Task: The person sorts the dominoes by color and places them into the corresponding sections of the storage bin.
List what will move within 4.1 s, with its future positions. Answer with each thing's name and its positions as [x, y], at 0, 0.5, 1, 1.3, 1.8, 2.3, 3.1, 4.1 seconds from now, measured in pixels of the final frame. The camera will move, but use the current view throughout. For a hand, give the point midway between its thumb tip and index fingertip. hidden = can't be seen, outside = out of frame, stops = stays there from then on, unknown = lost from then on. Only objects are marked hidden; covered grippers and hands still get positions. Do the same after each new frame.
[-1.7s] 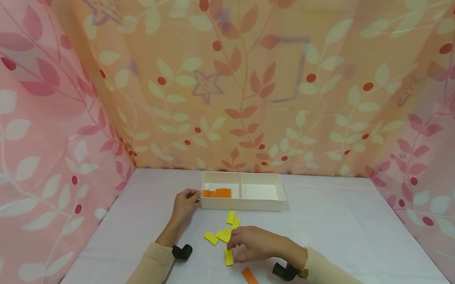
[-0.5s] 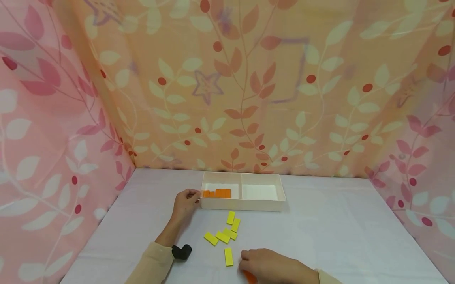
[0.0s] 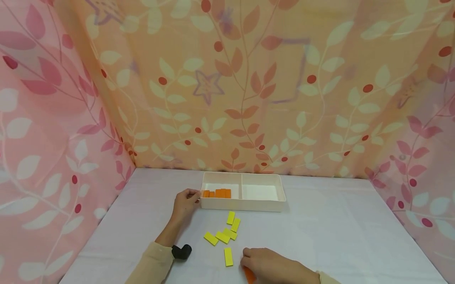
orange domino: [250, 275] [249, 274] [249, 262] [252, 243] [255, 225] [254, 215] [255, 196] [249, 186]
right hand: outside [244, 282] [246, 268] [250, 248] [254, 230] [252, 219] [253, 200] [246, 190]

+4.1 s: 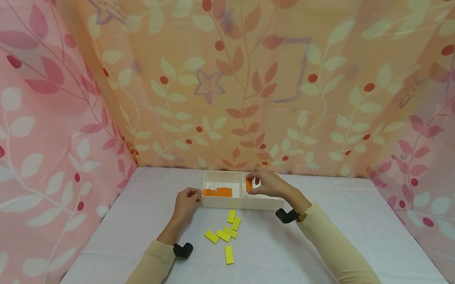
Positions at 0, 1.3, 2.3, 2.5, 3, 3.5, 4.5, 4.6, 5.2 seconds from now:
orange domino: [250, 185] [243, 181] [236, 180] [233, 180] [229, 182] [229, 186] [231, 193] stops
right hand: [247, 189] [239, 185] [233, 183] [231, 184] [226, 188] [227, 190] [230, 191] [230, 191] [228, 186]

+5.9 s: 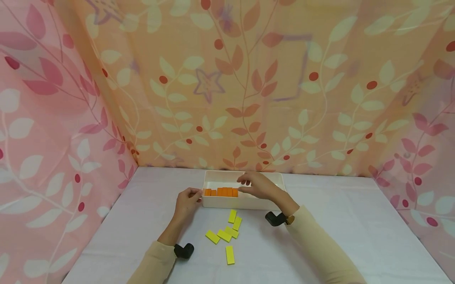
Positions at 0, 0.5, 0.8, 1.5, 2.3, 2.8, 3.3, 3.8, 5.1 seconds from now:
left hand: [200, 193] [200, 193] [200, 193] [200, 193] [200, 193] [199, 193] [200, 194] [200, 203] [211, 239]
right hand: [236, 188] [250, 187] [262, 186] [284, 189] [286, 193] stops

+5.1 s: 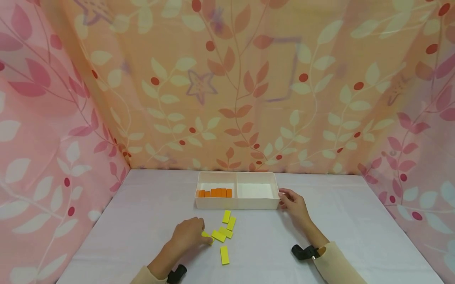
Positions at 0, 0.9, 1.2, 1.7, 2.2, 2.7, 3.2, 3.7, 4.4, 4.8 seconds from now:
yellow domino: [206, 236] [209, 238] [209, 238] [208, 239] [208, 238] [207, 237] [206, 231] [209, 226] [218, 213] [223, 207]
left hand: [206, 240] [207, 241] [206, 242] [205, 241] [205, 241] [205, 240] [205, 235] [209, 229] [220, 216] [224, 210]

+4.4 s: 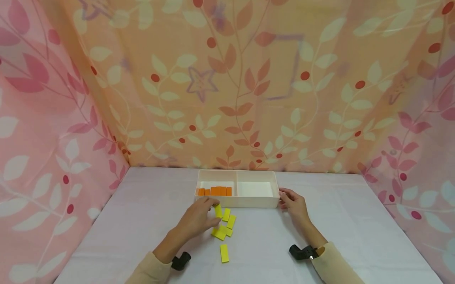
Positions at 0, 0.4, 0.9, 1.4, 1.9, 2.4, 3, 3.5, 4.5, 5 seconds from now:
yellow domino: [218, 211] [223, 205] [228, 196] [230, 187] [233, 183] [243, 181] [247, 186] [245, 188] [241, 192] [241, 192]
left hand: [220, 215] [224, 209] [229, 199] [231, 189] [234, 185] [244, 184] [245, 190] [244, 190] [243, 187] [237, 197]

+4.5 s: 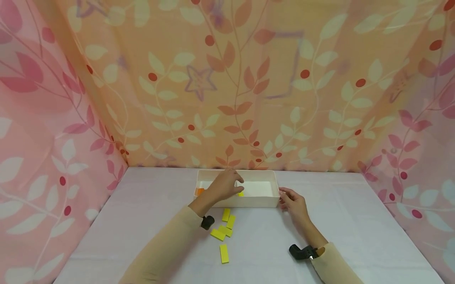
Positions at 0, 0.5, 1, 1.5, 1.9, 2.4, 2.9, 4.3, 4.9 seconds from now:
left hand: [243, 187] [237, 198] [232, 214] [228, 219] [228, 221] [227, 220] [225, 220] [230, 222] [233, 213]

